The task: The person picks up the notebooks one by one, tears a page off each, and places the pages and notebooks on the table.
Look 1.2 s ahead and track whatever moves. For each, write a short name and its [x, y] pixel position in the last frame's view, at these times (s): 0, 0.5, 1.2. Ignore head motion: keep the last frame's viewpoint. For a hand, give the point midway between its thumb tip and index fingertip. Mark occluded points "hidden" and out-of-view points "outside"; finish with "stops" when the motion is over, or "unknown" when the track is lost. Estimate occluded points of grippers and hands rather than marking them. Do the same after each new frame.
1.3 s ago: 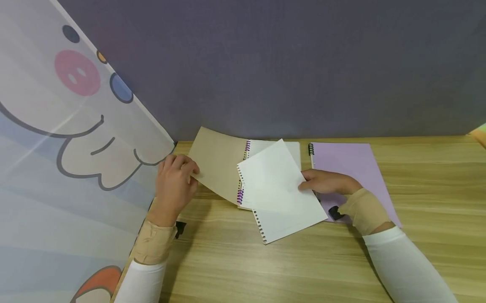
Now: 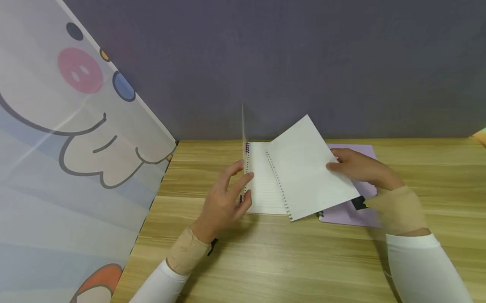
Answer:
tan spiral notebook: [260, 178] [272, 172] [249, 148]
white lined notebook page: [308, 171] [360, 130] [296, 181]
left hand: [248, 184] [258, 195] [256, 202]
right hand: [327, 162] [394, 138] [320, 173]

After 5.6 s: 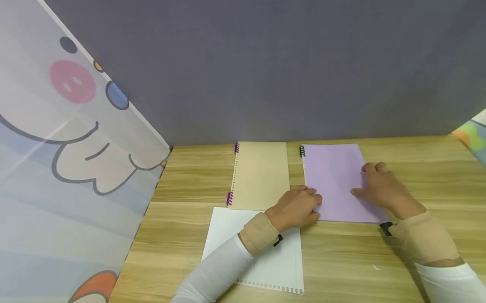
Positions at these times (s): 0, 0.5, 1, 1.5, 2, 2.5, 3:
purple spiral notebook: [339, 181] [343, 180] [343, 177] [339, 176] [323, 177] [308, 178] [303, 179]
left hand: [321, 215] [321, 213] [321, 212] [321, 204] [315, 178] [290, 154] [260, 149]
right hand: [365, 182] [380, 164] [373, 168] [367, 158] [335, 164] [309, 183] [301, 197]

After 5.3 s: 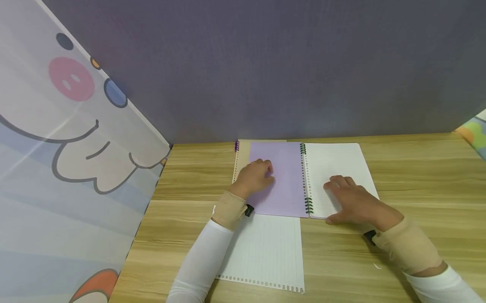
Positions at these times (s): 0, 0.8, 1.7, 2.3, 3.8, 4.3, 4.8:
left hand: [273, 177] [298, 187] stops
right hand: [328, 207] [328, 207] [338, 170] [335, 151] [348, 145] [359, 164] [361, 177]

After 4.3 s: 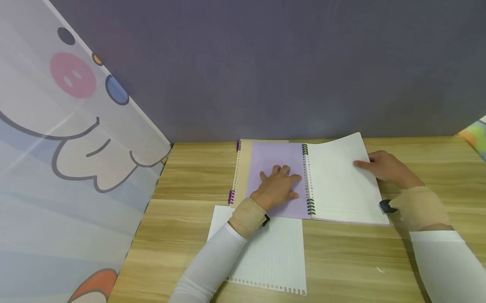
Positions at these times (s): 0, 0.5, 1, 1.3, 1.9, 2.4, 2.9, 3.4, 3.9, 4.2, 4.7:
left hand: [303, 189] [303, 188] [303, 188] [303, 188] [300, 186] [300, 165] [302, 157] [304, 154] stops
right hand: [362, 166] [364, 179] [366, 182] [373, 176] [368, 174] [369, 180] [370, 179] [364, 177] stops

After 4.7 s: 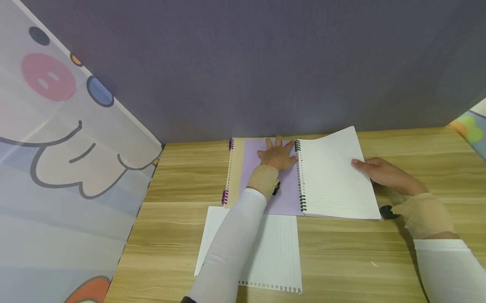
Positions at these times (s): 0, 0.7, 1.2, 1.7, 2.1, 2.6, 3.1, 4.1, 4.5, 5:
right hand: [359, 173] [364, 181] [364, 184] [362, 187] [363, 186] [363, 186] [364, 186] [365, 186] [369, 188] [368, 188]

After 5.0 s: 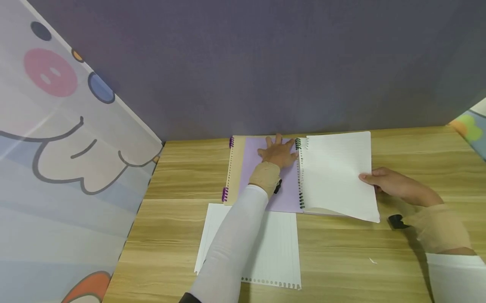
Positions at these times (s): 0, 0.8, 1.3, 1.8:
right hand: [368, 186] [374, 193] [366, 203] [366, 202]

